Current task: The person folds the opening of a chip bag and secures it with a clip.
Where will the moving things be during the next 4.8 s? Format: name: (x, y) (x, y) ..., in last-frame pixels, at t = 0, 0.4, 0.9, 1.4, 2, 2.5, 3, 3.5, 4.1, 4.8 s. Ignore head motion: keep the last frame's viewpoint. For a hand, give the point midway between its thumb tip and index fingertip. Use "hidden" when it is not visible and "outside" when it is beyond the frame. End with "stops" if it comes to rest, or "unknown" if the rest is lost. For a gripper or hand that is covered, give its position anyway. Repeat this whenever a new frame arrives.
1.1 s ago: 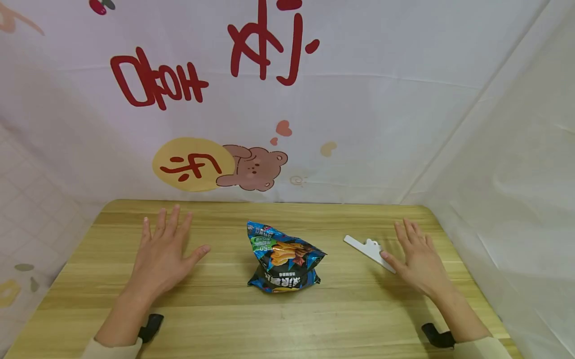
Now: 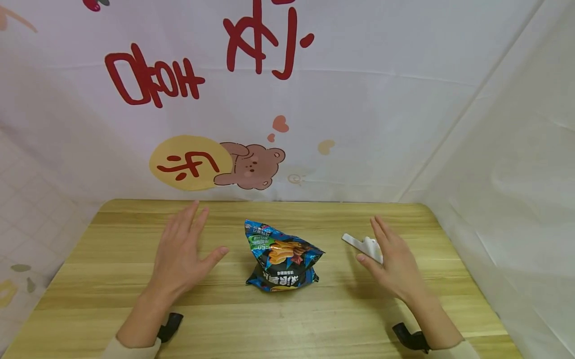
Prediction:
left hand: (217, 228) (230, 226) (245, 228) (266, 229) (285, 234) (298, 238) (300, 239) (300, 239) (298, 237) (292, 240)
right hand: (366, 238) (354, 241) (341, 248) (330, 250) (323, 253) stops

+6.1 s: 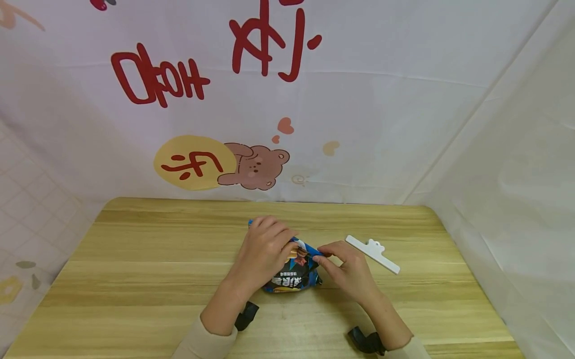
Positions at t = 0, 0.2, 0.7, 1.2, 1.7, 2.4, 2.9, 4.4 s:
left hand: (300, 241) (298, 240) (294, 235) stops
right hand: (317, 258) (318, 258) (322, 256) (323, 256) (325, 256) (350, 250) (362, 249) (373, 253)

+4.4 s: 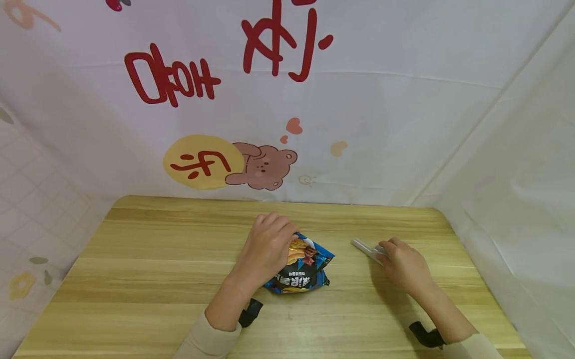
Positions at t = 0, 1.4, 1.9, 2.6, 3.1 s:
white bag clip: (377, 254) (350, 243) (338, 248) (324, 245) (318, 245)
right hand: (381, 254) (355, 246) (345, 250) (332, 248) (325, 248)

